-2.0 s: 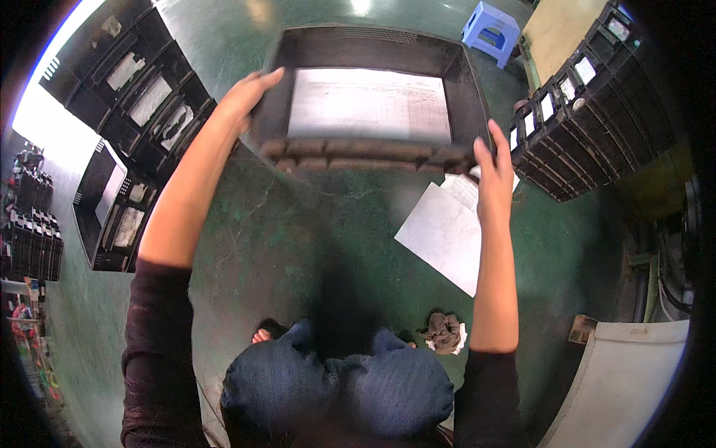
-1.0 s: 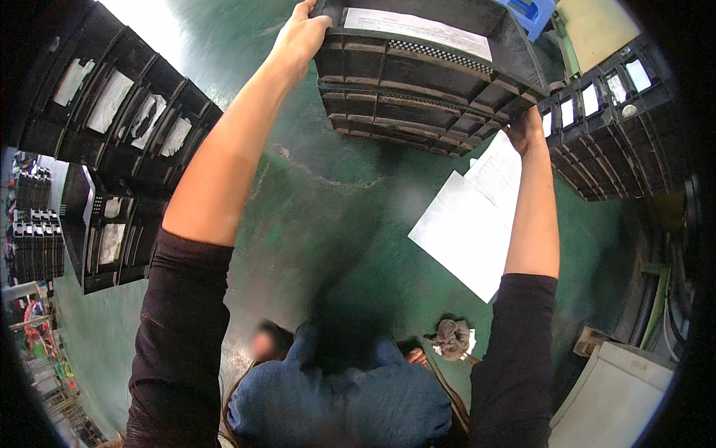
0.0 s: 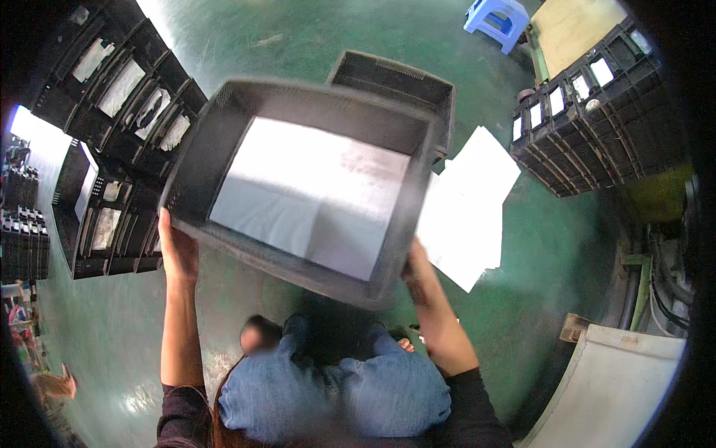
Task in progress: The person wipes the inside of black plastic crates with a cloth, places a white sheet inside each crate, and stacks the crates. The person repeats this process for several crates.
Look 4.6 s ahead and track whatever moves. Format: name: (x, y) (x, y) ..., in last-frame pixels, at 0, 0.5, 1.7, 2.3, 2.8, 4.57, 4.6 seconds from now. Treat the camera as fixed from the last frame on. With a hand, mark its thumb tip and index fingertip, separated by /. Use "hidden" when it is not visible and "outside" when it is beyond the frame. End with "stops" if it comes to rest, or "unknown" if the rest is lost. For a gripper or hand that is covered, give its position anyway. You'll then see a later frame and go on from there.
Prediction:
black plastic crate lined with a white sheet: (304, 190) (326, 162) (302, 81) (383, 72) stops
left hand: (159, 209)/(181, 191) (221, 126)/(219, 136) (285, 154)/(269, 152) (190, 225)/(192, 219) (556, 9)/outside unknown
right hand: (400, 230)/(387, 226) (376, 235)/(365, 228) (291, 124)/(297, 97) (525, 202)/(534, 182) unknown

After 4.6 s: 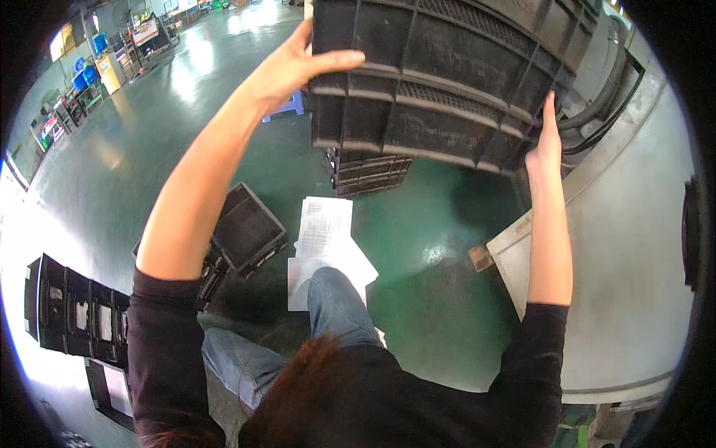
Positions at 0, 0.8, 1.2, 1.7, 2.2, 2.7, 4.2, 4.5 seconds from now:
black plastic crate: (582, 17) (459, 226) (467, 233) (446, 243) (347, 203) (248, 325) (253, 326) (220, 334)
stack of black plastic crates with labels: (436, 84) (401, 291) (421, 295) (399, 271) stops
white printed paper sheet: hidden (449, 224) (458, 232) (419, 251) (310, 305) (252, 329) (325, 259) (316, 244)
left hand: (363, 63)/(340, 23) (365, 305)/(357, 267) (383, 289)/(377, 256) (311, 292)/(314, 272) (218, 340)/(212, 331) (238, 364)/(217, 356) (252, 361)/(247, 361) (202, 365)/(211, 356)
right hand: (555, 92)/(534, 95) (470, 310)/(465, 300) (471, 311)/(468, 306) (458, 279)/(477, 259) (383, 200)/(380, 171) (270, 359)/(265, 357) (348, 264)/(362, 242) (366, 317)/(366, 312)

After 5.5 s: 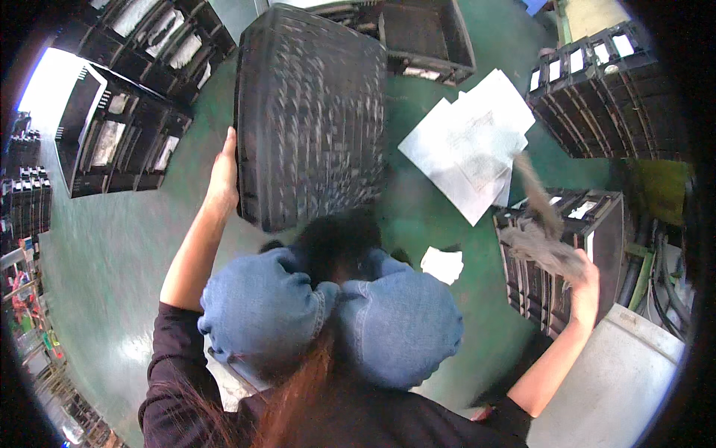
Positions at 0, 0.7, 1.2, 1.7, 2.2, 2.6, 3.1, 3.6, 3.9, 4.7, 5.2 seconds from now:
black plastic crate: (311, 118) (325, 123) (356, 139) stops
gray-brown cloth rag: (543, 237) (567, 218) (353, 131) (388, 125) (326, 117) (414, 151) (315, 157) (319, 132) (333, 114) (316, 172) (356, 162)
left hand: (229, 132)/(255, 140) (308, 152)/(286, 151) (305, 160)/(303, 151) (288, 117)/(275, 99) (294, 120)/(280, 92) (296, 119)/(284, 93) (298, 118)/(285, 93) (297, 119)/(285, 95) (296, 118)/(285, 92) (301, 116)/(291, 89) (300, 114)/(290, 87)
right hand: (576, 265)/(578, 265) (667, 262)/(655, 244) (416, 126)/(418, 110) (396, 139)/(393, 129) (325, 132)/(325, 126) (416, 171)/(417, 166) (319, 166)/(312, 164) (318, 148)/(312, 139) (344, 133)/(333, 122) (324, 190)/(311, 186) (361, 177)/(357, 171)

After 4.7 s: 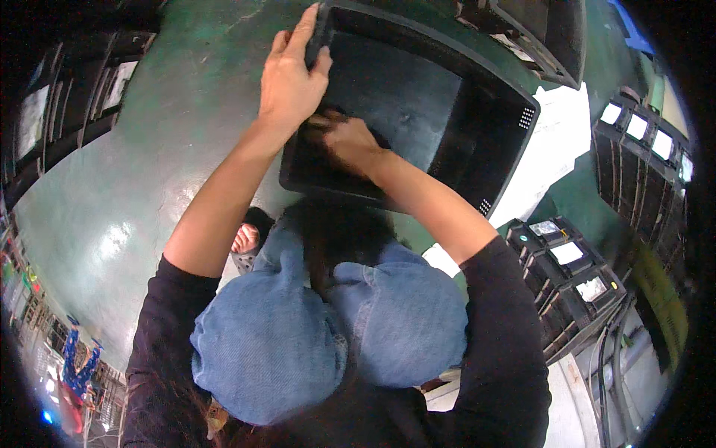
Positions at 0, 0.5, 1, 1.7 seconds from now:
gray-brown cloth rag: (327, 123) (391, 135) (291, 205) (343, 124)
right hand: (332, 146)/(315, 138) (388, 152)/(385, 140) (273, 229)/(265, 220) (334, 151)/(330, 137)

